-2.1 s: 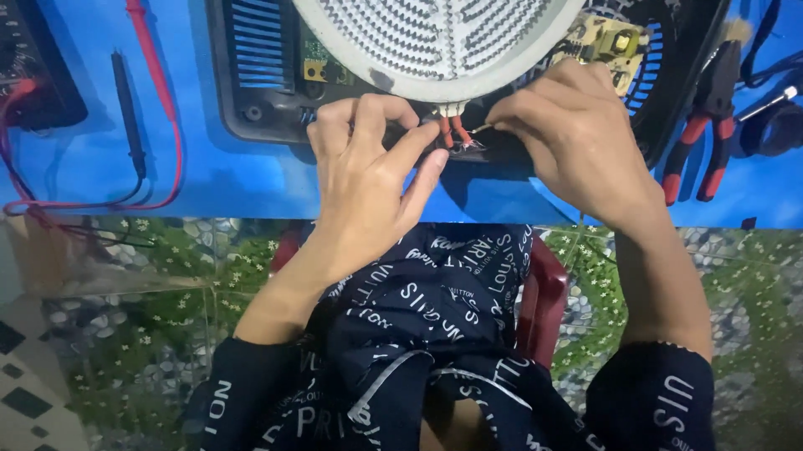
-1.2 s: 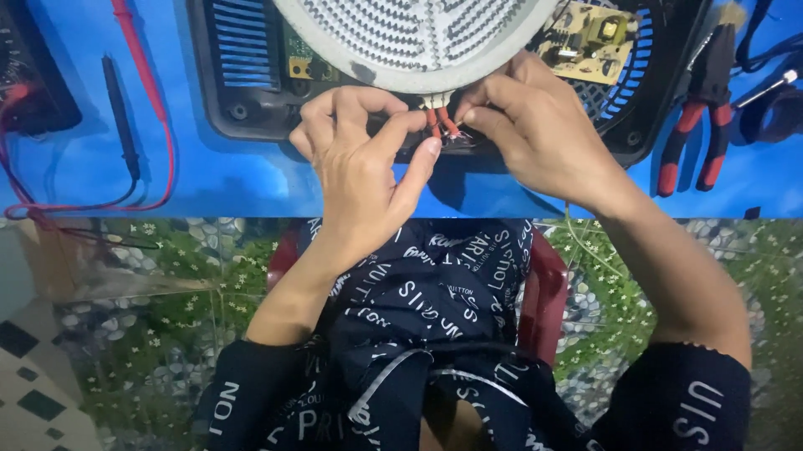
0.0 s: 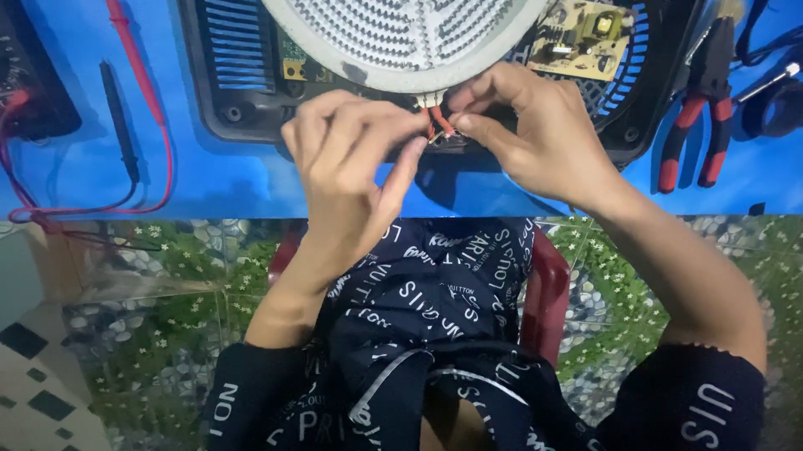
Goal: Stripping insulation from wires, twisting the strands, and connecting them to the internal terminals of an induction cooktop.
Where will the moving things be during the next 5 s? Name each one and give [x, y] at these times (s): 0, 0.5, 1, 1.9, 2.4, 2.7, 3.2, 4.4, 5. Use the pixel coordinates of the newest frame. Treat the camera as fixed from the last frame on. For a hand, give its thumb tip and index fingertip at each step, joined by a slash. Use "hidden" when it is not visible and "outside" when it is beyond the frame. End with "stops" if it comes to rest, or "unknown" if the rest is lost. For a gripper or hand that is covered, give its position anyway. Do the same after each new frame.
thin pale yellow wire: [442, 134] [453, 129] [465, 123] [453, 126] [429, 155] [425, 153] [486, 151] [407, 172] [440, 130]
left hand: [425, 128]/[423, 119] [430, 130]/[430, 133] [416, 120]/[421, 126] [441, 116]/[447, 111] [445, 108]/[447, 110] [440, 107]/[444, 111] [417, 126]/[418, 127] [420, 151]/[440, 138] [428, 112]/[442, 109]
right hand: [455, 119]/[457, 106] [464, 123]/[465, 101] [478, 124]/[478, 115] [468, 137]/[467, 121] [432, 192]/[419, 180] [417, 190]/[429, 173] [473, 156]/[478, 135] [409, 199]/[390, 181] [408, 202]/[398, 191]

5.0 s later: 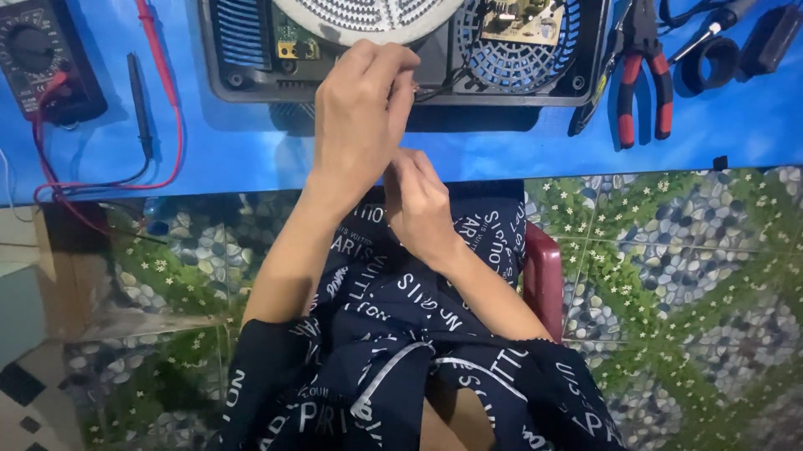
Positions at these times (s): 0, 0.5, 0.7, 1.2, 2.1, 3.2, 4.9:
thin pale yellow wire: [413, 90] [398, 93] [401, 91] [410, 140] [361, 116] [329, 161] [410, 37]
left hand: [400, 70]/[411, 65] [387, 73]/[400, 61] [387, 77]/[400, 71] [385, 60]/[388, 63] [408, 94]/[405, 59] [343, 81]/[338, 81] unknown
right hand: [394, 167]/[382, 153] [391, 160]/[385, 130] [390, 159]/[390, 125] [412, 173]/[411, 143] [362, 168]/[365, 120] [391, 96]/[392, 54] [396, 91]/[401, 51]

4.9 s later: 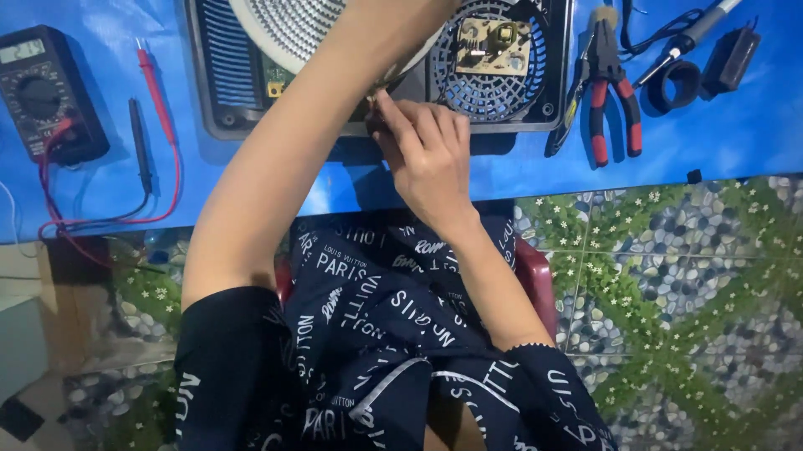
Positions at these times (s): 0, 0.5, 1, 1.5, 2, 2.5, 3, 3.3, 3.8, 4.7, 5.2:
thin pale yellow wire: [386, 78] [385, 100] [384, 119] outside outside outside outside outside outside outside outside
right hand: [377, 126]/[378, 91] [421, 128]/[442, 69] outside outside outside outside outside outside outside outside outside

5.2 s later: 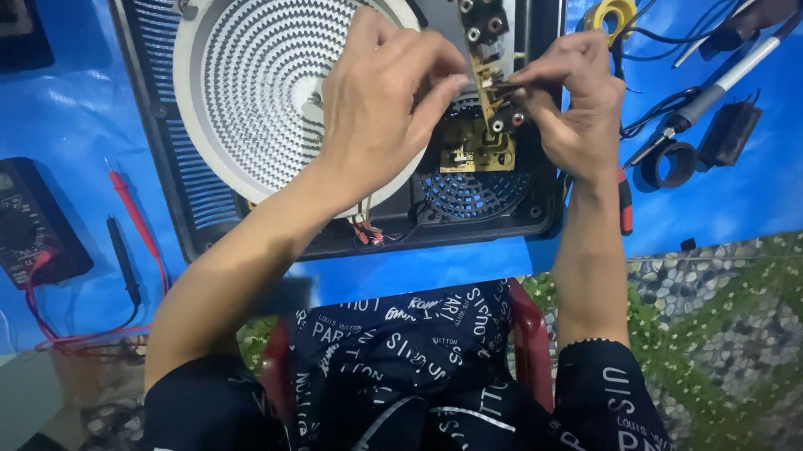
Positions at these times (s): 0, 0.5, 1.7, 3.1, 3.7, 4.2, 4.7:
thin pale yellow wire: [472, 83] [382, 208] [403, 170] [412, 184] [420, 195] [410, 197] [421, 168]
circuit board with RCA jacks: [494, 68] [497, 62] [499, 49] [480, 78] [497, 91] [492, 85] [478, 78]
left hand: [466, 74]/[450, 69] [480, 64]/[497, 36] [507, 77]/outside [502, 85]/[456, 30] [511, 106]/[482, 44] [503, 94]/[485, 38] [480, 81]/[456, 17]
right hand: [518, 80]/[518, 76] [528, 76]/[517, 77] [511, 82]/[532, 54] [547, 118]/[545, 111] [575, 88]/[569, 82] [590, 103]/[583, 98] [559, 97]/[585, 90]

